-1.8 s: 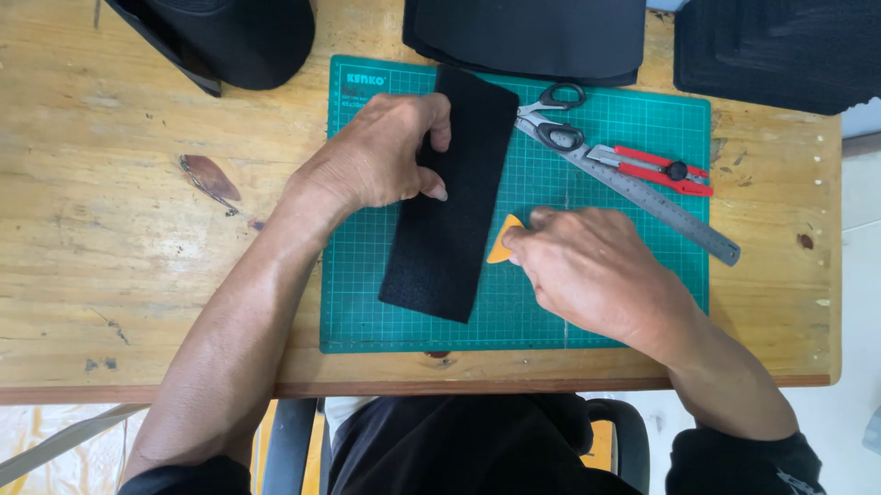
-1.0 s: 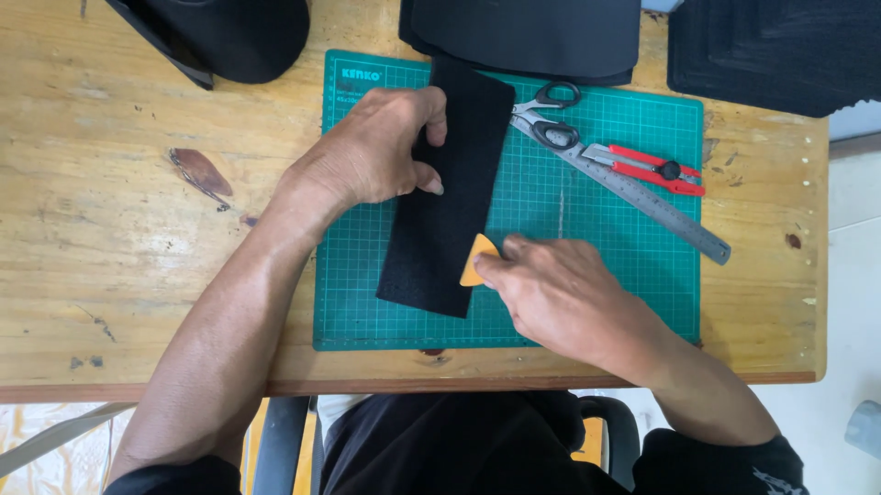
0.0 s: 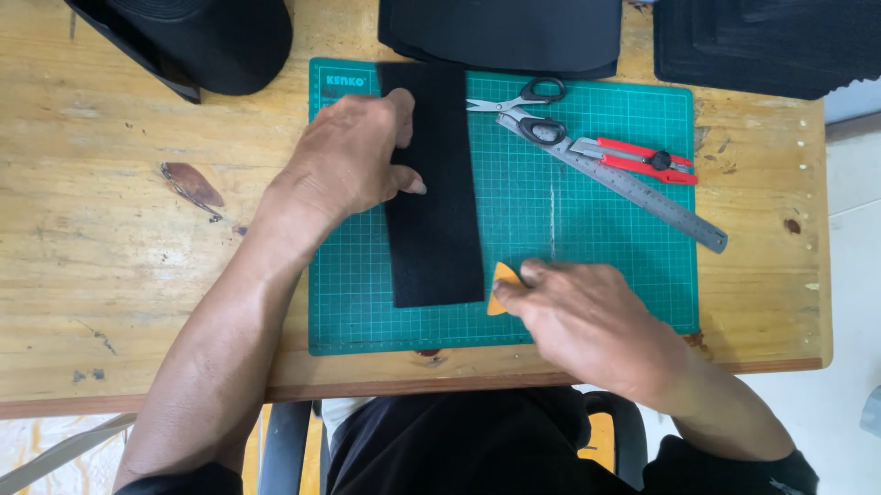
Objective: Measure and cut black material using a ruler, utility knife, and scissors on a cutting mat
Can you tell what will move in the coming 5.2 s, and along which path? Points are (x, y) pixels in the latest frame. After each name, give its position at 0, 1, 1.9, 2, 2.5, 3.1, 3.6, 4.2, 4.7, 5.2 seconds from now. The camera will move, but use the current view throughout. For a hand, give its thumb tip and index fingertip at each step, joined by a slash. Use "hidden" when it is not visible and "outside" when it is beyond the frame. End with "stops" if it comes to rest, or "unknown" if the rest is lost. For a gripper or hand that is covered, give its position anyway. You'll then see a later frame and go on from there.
black rectangular fabric sheet: (431, 186) (378, 188) (377, 185) (379, 185) (380, 187) (381, 187) (379, 187) (379, 187) (383, 183) (408, 169)
orange plastic scraper: (508, 292) (493, 185) (499, 200) (464, 203) (493, 232) (512, 267) (522, 218) (557, 203) (675, 129) (691, 138)
left hand: (417, 192)/(400, 141) (448, 216)/(389, 126) (418, 221)/(414, 168) (414, 222)/(412, 169) (411, 216)/(415, 171) (414, 214)/(416, 170) (411, 217)/(415, 171) (414, 217)/(428, 156) (415, 219)/(423, 160) (450, 177)/(451, 155)
right hand: (548, 300)/(503, 289) (499, 203)/(498, 196) (510, 222)/(510, 217) (476, 219)/(491, 229) (526, 249)/(495, 244) (536, 276)/(518, 282) (537, 235)/(534, 246) (569, 213)/(551, 216) (670, 134)/(666, 121) (678, 133)/(674, 122)

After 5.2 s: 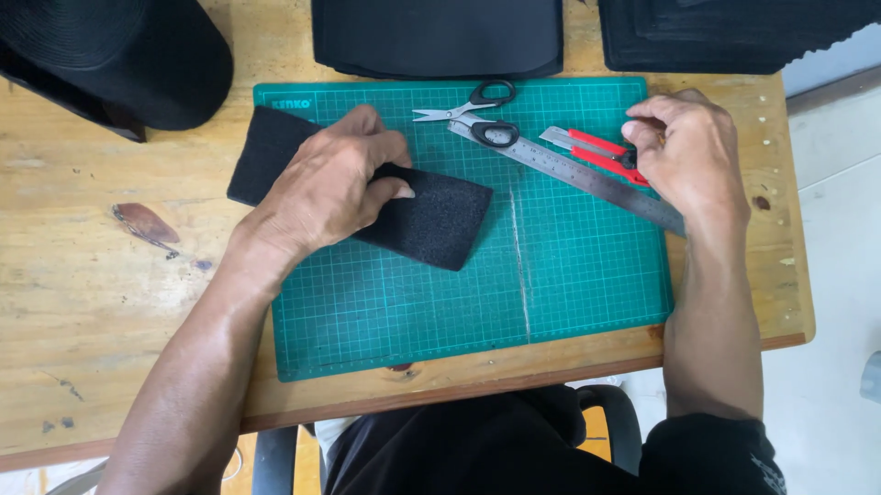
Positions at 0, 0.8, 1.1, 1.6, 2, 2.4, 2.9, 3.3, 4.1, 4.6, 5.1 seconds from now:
black rectangular fabric sheet: (361, 188) (424, 149) (400, 141) (393, 131) (428, 193) (407, 219) (403, 147) (331, 108) outside outside (296, 15)
orange plastic scraper: (644, 130) (668, 146) stops
black-handled scissors: (472, 114) (472, 114) (472, 114) (472, 114) (472, 114) (472, 114) (472, 114) (472, 112) (472, 131) (490, 127) (486, 133)
left hand: (405, 192)/(403, 171) (445, 167)/(418, 123) (395, 115)/outside (387, 105)/(316, 17) (435, 169)/(441, 113) (419, 113)/(436, 128) (485, 175)/(457, 148) (404, 119)/(401, 101) (272, 51)/outside (432, 6)/(411, 3) (465, 10)/(449, 25)
right hand: (634, 124)/(629, 113) (497, 201)/(515, 170) (468, 231)/(492, 201) (467, 227)/(478, 206) (486, 199)/(494, 163) (510, 170)/(509, 162) (489, 180)/(499, 175) (505, 125)/(502, 108) (486, 157)/(498, 129) (480, 166)/(474, 181) (485, 167)/(468, 188)

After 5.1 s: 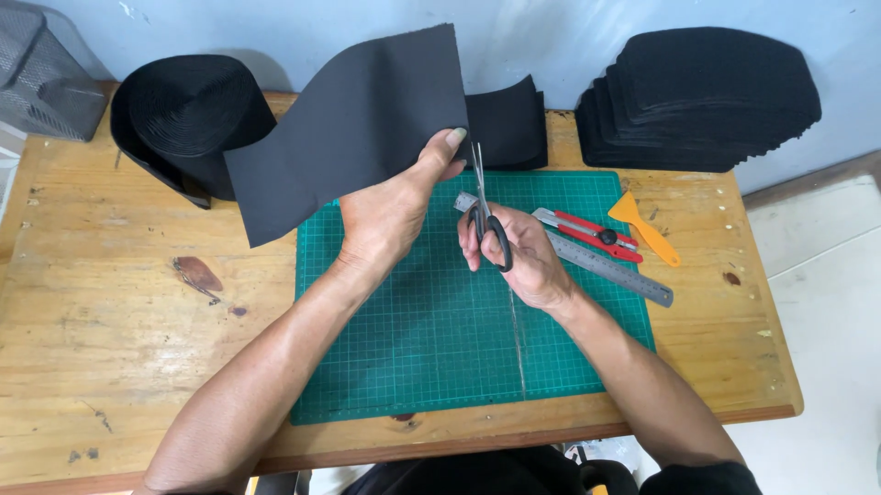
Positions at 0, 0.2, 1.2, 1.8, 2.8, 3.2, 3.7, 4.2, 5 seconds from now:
black rectangular fabric sheet: (352, 127) (353, 128) (361, 132) (372, 133) (387, 179) (390, 229) stops
black-handled scissors: (485, 209) (484, 209) (484, 213) (486, 212) (537, 169) (543, 157) (484, 195) (481, 194) (470, 205)
left hand: (469, 126)/(458, 134) (470, 127)/(459, 133) (474, 136)/(462, 138) (472, 139)/(460, 135) (476, 168)/(464, 174) (494, 186)/(542, 272) (489, 181)/(455, 141) (456, 156)/(431, 134) (450, 154)/(424, 124)
right hand: (483, 234)/(470, 252) (481, 236)/(469, 252) (472, 234)/(473, 253) (479, 233)/(472, 250) (521, 181)/(510, 205) (526, 173)/(535, 190) (478, 218)/(516, 186) (477, 222)/(520, 189) (465, 235)/(509, 198)

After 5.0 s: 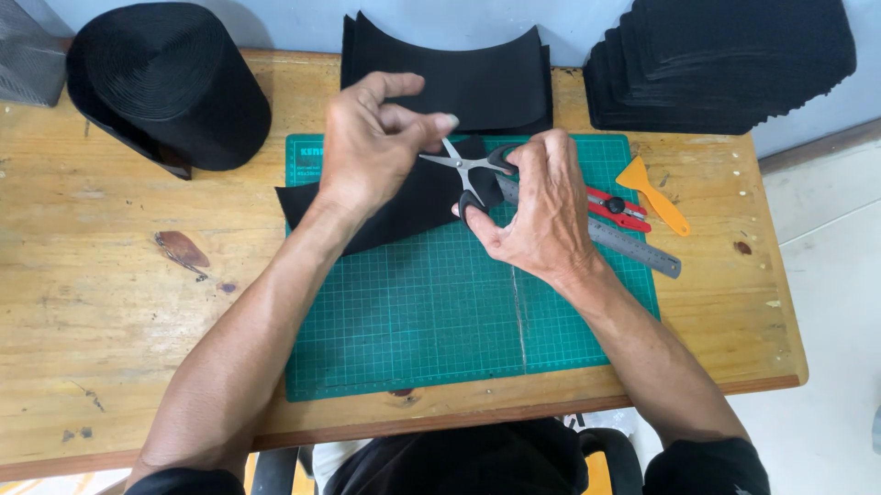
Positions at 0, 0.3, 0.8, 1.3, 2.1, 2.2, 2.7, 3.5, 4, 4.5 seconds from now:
black rectangular fabric sheet: (388, 197) (395, 198) (389, 170) (392, 142) (261, 97) (268, 106) (279, 95) (292, 102) (299, 108) (346, 133)
black-handled scissors: (471, 169) (489, 149) (523, 130) (554, 117) (494, 166) (493, 168) (491, 165) (492, 162) (492, 162) (545, 133)
left hand: (449, 116)/(421, 82) (373, 60)/(377, 82) (494, 229)/(462, 250) (481, 138)/(482, 124) (463, 96)/(438, 89) (466, 102)/(439, 92) (471, 111)/(446, 103) (470, 112)/(447, 104) (469, 117)/(445, 105) (489, 139)/(458, 122)
right hand: (465, 205)/(513, 164) (482, 187)/(521, 154) (500, 167)/(530, 141) (518, 148)/(548, 130) (482, 193)/(481, 212) (484, 192)/(482, 213) (479, 193)/(482, 212) (477, 187)/(482, 211) (476, 187)/(480, 208) (506, 159)/(516, 151)

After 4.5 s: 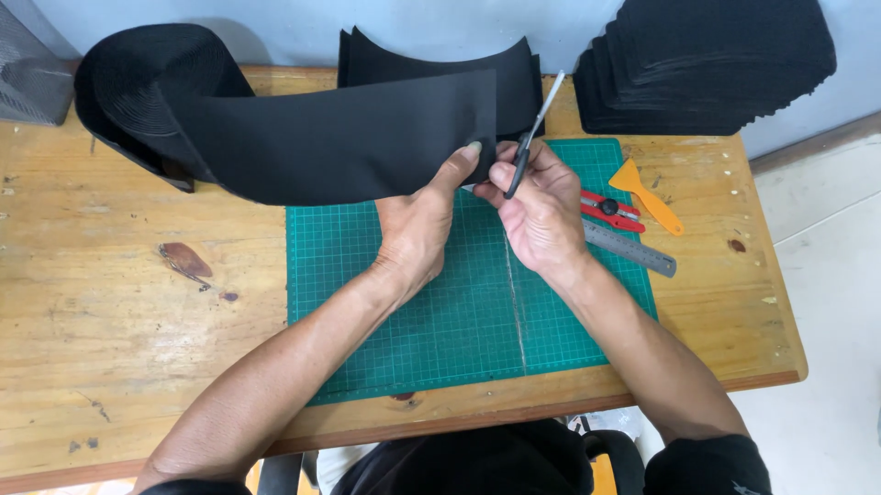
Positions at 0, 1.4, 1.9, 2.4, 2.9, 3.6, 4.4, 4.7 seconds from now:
black rectangular fabric sheet: (337, 144) (336, 104) (320, 101) (316, 95) (321, 96) (323, 99) (349, 112) (350, 112)
black-handled scissors: (531, 139) (511, 147) (484, 173) (484, 170) (484, 174) (484, 176) (487, 167) (489, 174)
left hand: (476, 145)/(446, 130) (454, 118)/(410, 99) (445, 101)/(406, 94) (444, 104)/(400, 96) (444, 105)/(409, 95) (446, 108)/(411, 100) (458, 125)/(419, 109) (460, 126)/(424, 109)
right hand: (494, 165)/(504, 157) (500, 172)/(491, 178) (478, 197)/(471, 213) (476, 199)/(480, 219) (481, 203)/(480, 221) (481, 200)/(474, 222) stops

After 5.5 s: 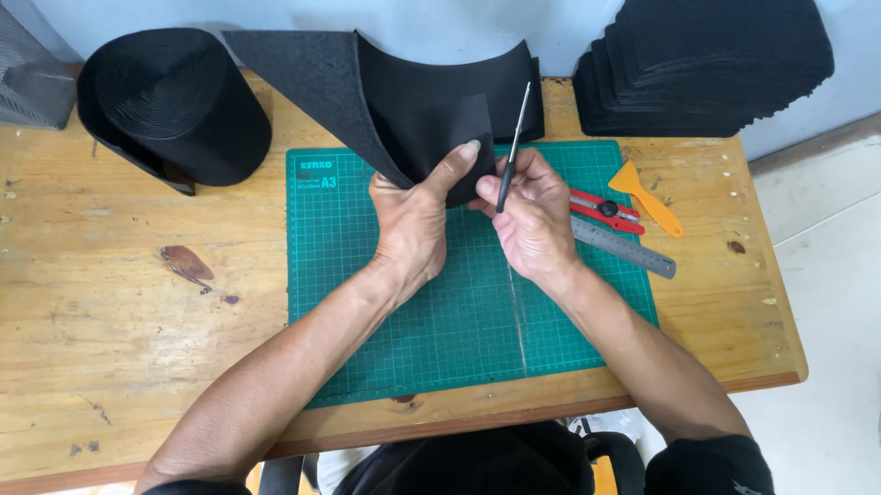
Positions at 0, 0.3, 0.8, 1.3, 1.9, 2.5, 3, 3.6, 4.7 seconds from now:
black rectangular fabric sheet: (379, 127) (383, 137) (386, 139) (390, 139) (347, 114) (345, 114) (405, 134) (325, 99) (337, 101)
black-handled scissors: (512, 151) (520, 146) (518, 146) (502, 151) (493, 165) (481, 179) (521, 150) (484, 175) (476, 185)
left hand: (481, 145)/(453, 129) (467, 128)/(430, 112) (477, 139)/(433, 113) (451, 140)/(424, 128) (435, 99)/(377, 73) (421, 94)/(386, 73) (482, 148)/(440, 118) (444, 100)/(356, 74) (431, 103)/(374, 68)
right hand: (482, 180)/(501, 171) (488, 172)/(512, 163) (488, 173)/(512, 161) (476, 185)/(495, 174) (491, 193)/(481, 210) (476, 209)/(485, 222) (489, 180)/(510, 164) (483, 198)/(475, 214) (471, 218)/(484, 232)

